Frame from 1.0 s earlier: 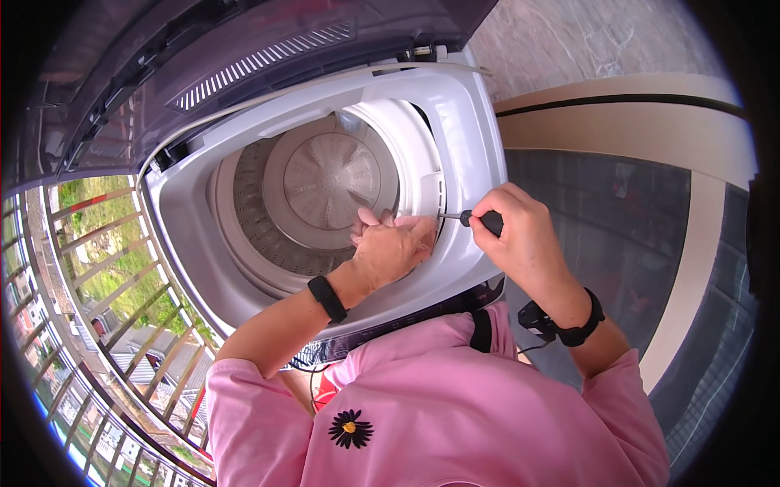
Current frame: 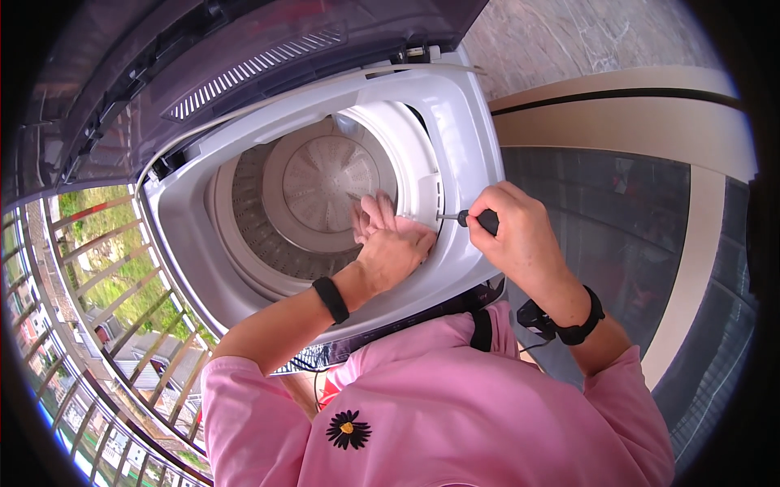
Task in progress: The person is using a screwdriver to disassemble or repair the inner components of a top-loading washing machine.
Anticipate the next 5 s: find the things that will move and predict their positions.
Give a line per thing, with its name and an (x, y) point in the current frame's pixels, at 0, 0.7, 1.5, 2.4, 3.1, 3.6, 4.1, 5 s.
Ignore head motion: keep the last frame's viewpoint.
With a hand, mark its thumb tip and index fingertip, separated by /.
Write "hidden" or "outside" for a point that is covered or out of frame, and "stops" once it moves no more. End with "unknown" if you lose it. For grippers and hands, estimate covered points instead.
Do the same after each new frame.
pink cleaning cloth: (381, 217) (376, 215) (378, 216) (378, 211) (378, 216) (362, 230) (372, 218) (353, 217)
left hand: (416, 251)/(422, 242) (420, 248)/(422, 243) (422, 248)/(422, 245) (418, 249)/(418, 247) (418, 256)/(422, 254) (424, 251)/(420, 248) (414, 266)/(411, 262) (403, 258)/(406, 258)

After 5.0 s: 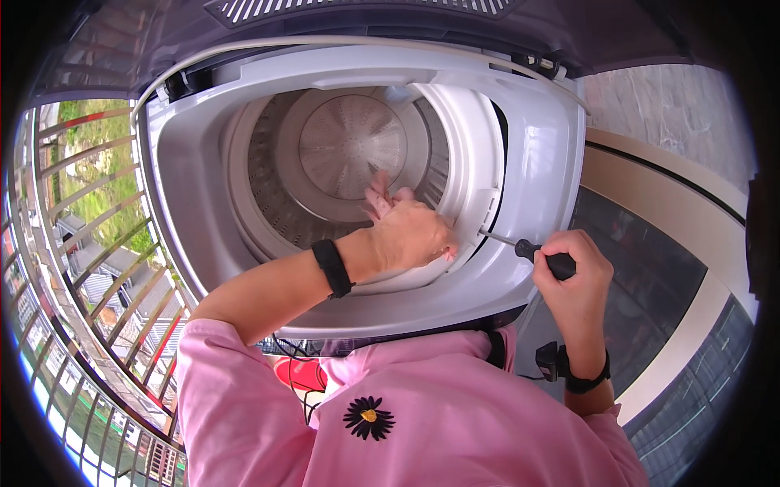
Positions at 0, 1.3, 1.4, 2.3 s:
pink cleaning cloth: (389, 200) (398, 216) stops
left hand: (432, 260)/(434, 260) (454, 260)/(456, 257) (452, 261)/(453, 258) (453, 264)/(451, 262)

